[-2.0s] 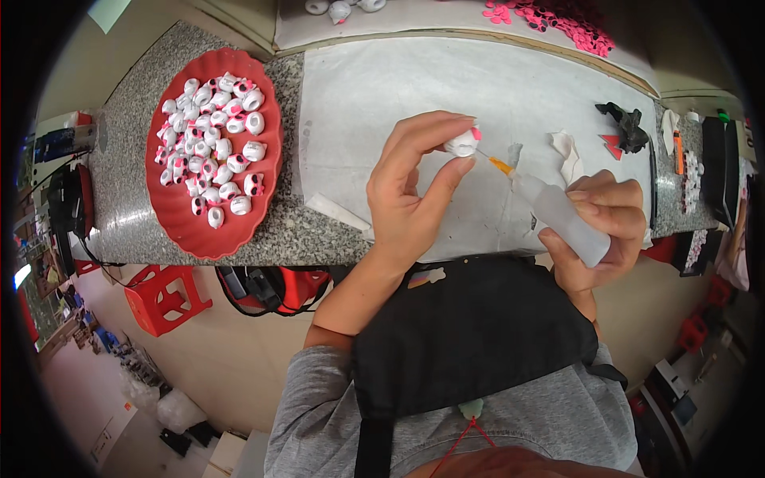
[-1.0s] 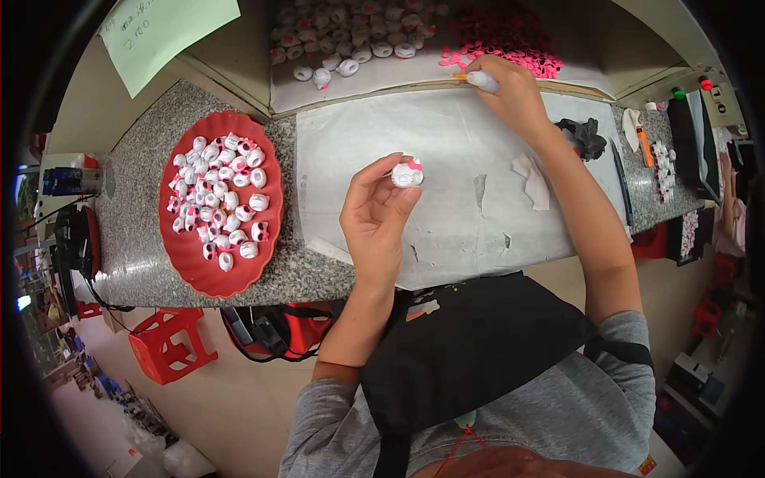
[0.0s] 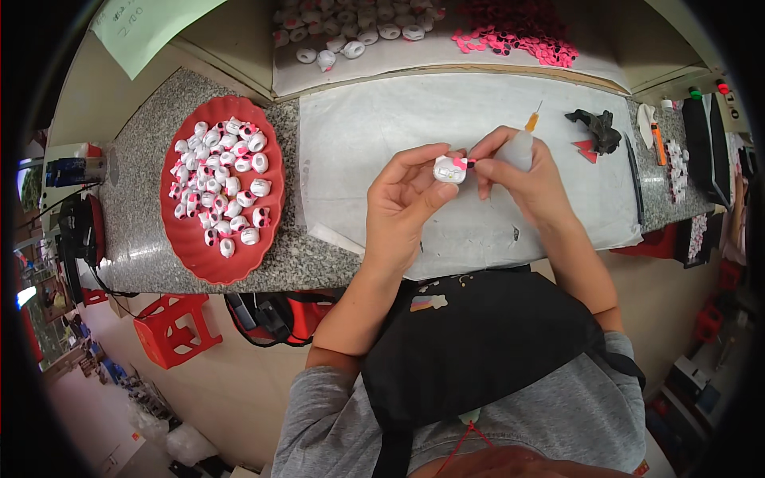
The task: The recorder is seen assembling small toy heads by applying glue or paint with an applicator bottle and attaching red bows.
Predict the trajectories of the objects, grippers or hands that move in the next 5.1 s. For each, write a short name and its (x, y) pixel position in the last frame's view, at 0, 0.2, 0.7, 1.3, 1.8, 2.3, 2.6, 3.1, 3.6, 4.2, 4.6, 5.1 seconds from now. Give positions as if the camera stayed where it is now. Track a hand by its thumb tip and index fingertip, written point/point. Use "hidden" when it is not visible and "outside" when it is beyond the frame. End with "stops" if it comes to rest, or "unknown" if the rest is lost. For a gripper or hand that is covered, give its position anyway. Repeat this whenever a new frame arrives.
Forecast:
translucent glue bottle with orange needle tip: (516, 151) (517, 152) (525, 176) (518, 190) (522, 194) (521, 193) (524, 201) (512, 173) (542, 173) (563, 206) (538, 231) (539, 235)
white cat toy head with pink bow: (449, 168) (453, 174) (457, 173) (464, 184) (477, 198) (476, 189) (480, 202) hidden hidden hidden hidden hidden
white cat toy head with pink bow: (412, 32) (412, 32) (412, 32) (412, 32) (412, 32) (412, 32) (412, 32) (412, 32) (422, 35) (441, 166) (440, 170) (440, 175)
tiny pink toy sunglasses: (469, 163) (470, 160) (467, 189) (464, 195) (480, 209) (474, 201) (482, 212) hidden hidden hidden hidden hidden
left hand: (454, 189)/(443, 148) (459, 193)/(448, 153) (455, 189)/(454, 160) (461, 203)/(460, 171) (466, 211)/(472, 187) (467, 204)/(470, 174) (474, 217)/(475, 191) (303, 138)/(261, 117) (419, 52)/(415, 34) (445, 184)/(425, 147) unknown
right hand: (483, 162)/(480, 156) (481, 162)/(481, 156) (487, 190)/(491, 182) (481, 203)/(483, 171) (478, 214)/(473, 182) (481, 206)/(478, 173) (484, 217)/(480, 189) (499, 193)/(501, 140) (544, 187)/(536, 150) (546, 224)/(583, 190) (510, 262)/(557, 221) (514, 259)/(560, 228)

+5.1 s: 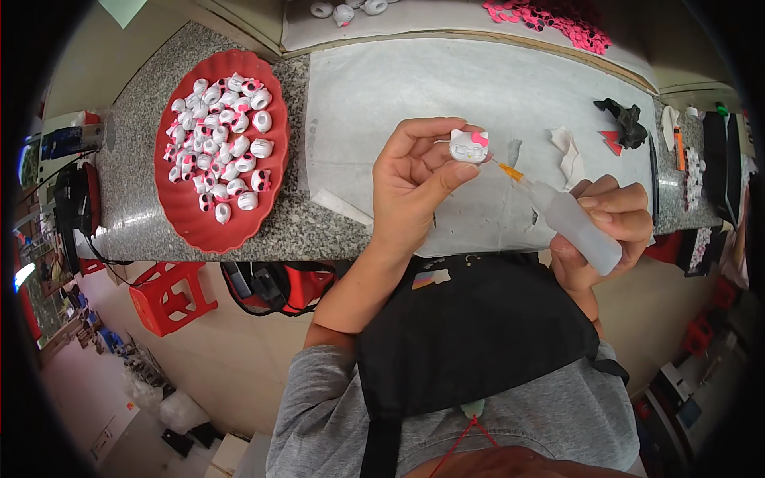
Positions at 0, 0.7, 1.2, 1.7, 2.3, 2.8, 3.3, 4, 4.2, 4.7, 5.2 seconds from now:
translucent glue bottle with orange needle tip: (574, 226) (574, 226) (574, 224) (567, 227) (566, 67) (545, 31) (555, 157) (540, 164) (541, 169) stops
white cat toy head with pink bow: (469, 145) (477, 148) (476, 149) (477, 150) (447, 133) (448, 132) (482, 143) (493, 163) (496, 169) stops
tiny pink toy sunglasses: hidden hidden hidden hidden hidden (500, 30) (492, 160) (492, 174) (494, 180) stops
left hand: (474, 169)/(457, 123) (481, 173)/(466, 127) (484, 175)/(466, 129) (482, 172)/(470, 133) (459, 155)/(435, 114) (458, 153)/(434, 113) (479, 161)/(480, 127) (484, 181)/(488, 146) (487, 185)/(492, 154) (489, 189)/(496, 159) (489, 183)/(492, 154)
right hand: (545, 248)/(596, 221) (545, 250)/(597, 221) (538, 243)/(596, 213) (534, 246)/(588, 218) (550, 81)/(552, 53) (516, 37)/(518, 26) (513, 164)/(515, 156) (496, 181)/(496, 147) (499, 185)/(497, 152) stops

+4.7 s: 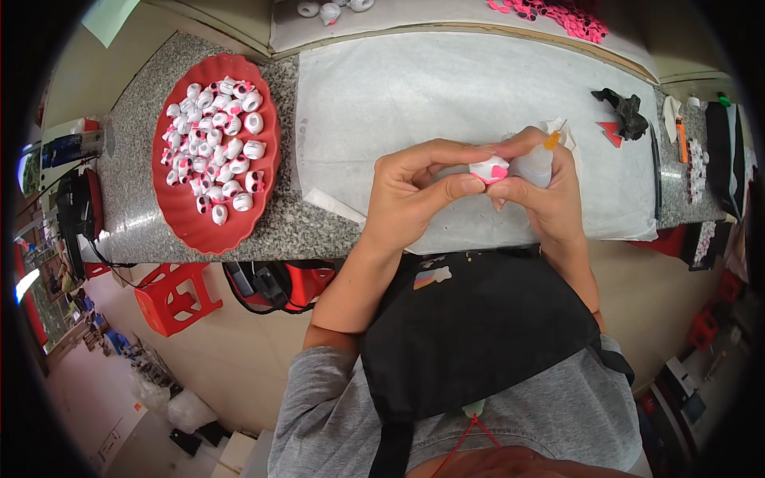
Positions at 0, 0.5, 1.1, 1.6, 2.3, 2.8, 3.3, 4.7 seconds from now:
translucent glue bottle with orange needle tip: (534, 166) (534, 165) (536, 160) (550, 142) (610, 165) (557, 217) (561, 221) (555, 217)
white cat toy head with pink bow: (489, 168) (488, 164) (377, 134) (264, 129) stops
white cat toy head with pink bow: hidden hidden hidden outside (456, 123) (452, 137) (451, 137) (459, 140)
left hand: (478, 185)/(485, 154) (478, 178)/(482, 149) (368, 155)/(355, 128) outside (458, 143)/(439, 98) (457, 160)/(434, 116) (456, 161)/(436, 116) (469, 163)/(457, 123)
right hand: (493, 187)/(492, 157) (493, 183)/(491, 151) (498, 174)/(490, 114) (537, 162)/(542, 109) (609, 179)/(623, 147) (522, 238)/(581, 209) (520, 236)/(587, 211) (521, 237)/(579, 209)

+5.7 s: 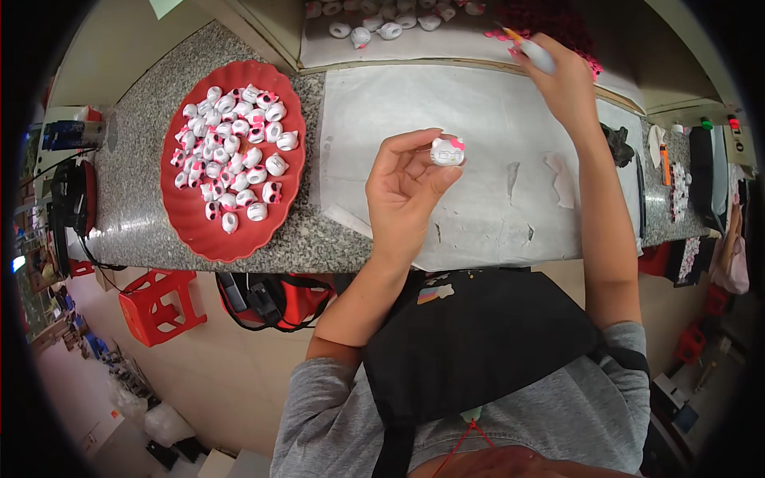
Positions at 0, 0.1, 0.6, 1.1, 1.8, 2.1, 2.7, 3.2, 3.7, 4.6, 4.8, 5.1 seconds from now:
translucent glue bottle with orange needle tip: (538, 55) (572, 97) (551, 175) (540, 178) (542, 190) (543, 193) (549, 189) (544, 179) (576, 181) (557, 224) (555, 230) (562, 227)
white cat toy head with pink bow: (447, 151) (450, 151) (486, 162) (486, 169) (503, 191) (503, 194) (500, 191) (381, 178) (283, 175) stops
white cat toy head with pink bow: hidden hidden hidden hidden hidden hidden hidden hidden (446, 27) (468, 157) stops
tiny pink toy sunglasses: (515, 50) (524, 88) (495, 179) (485, 180) (501, 202) (501, 205) hidden hidden hidden hidden hidden hidden
left hand: (456, 172)/(435, 134) (459, 172)/(438, 134) (480, 180)/(479, 149) (482, 190)/(480, 155) (492, 205)/(495, 179) (491, 206)/(493, 184) (498, 202)/(502, 177) (298, 151)/(274, 126) (455, 43)/(455, 23) (469, 179)/(456, 131) stops
right hand: (519, 58)/(527, 49) (534, 95)/(538, 89) (510, 183)/(515, 175) (502, 187)/(512, 159) (503, 209)/(501, 178) (505, 212)/(503, 182) (512, 202)/(511, 172) (517, 189)/(514, 132) (580, 195)/(572, 165) (527, 243)/(574, 215) (526, 247)/(571, 221) (530, 241)/(581, 220)

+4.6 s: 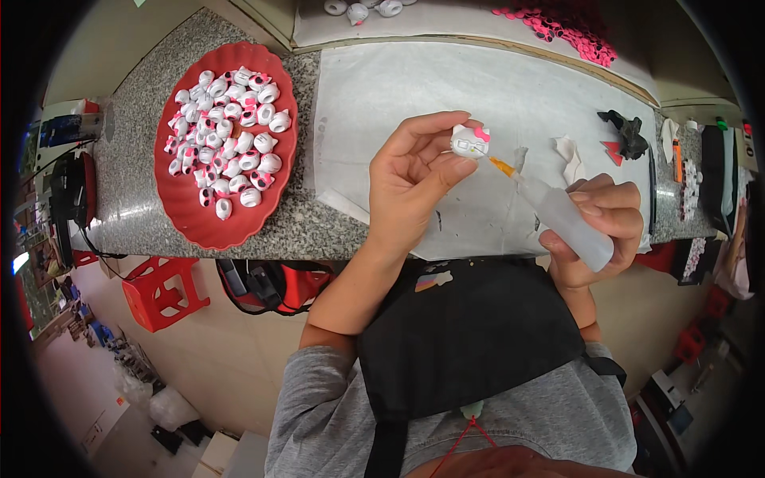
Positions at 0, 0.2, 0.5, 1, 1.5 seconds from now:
left hand: (471, 166)/(457, 113) (469, 165)/(457, 115) (473, 166)/(459, 115) (478, 173)/(468, 121) (478, 168)/(470, 123)

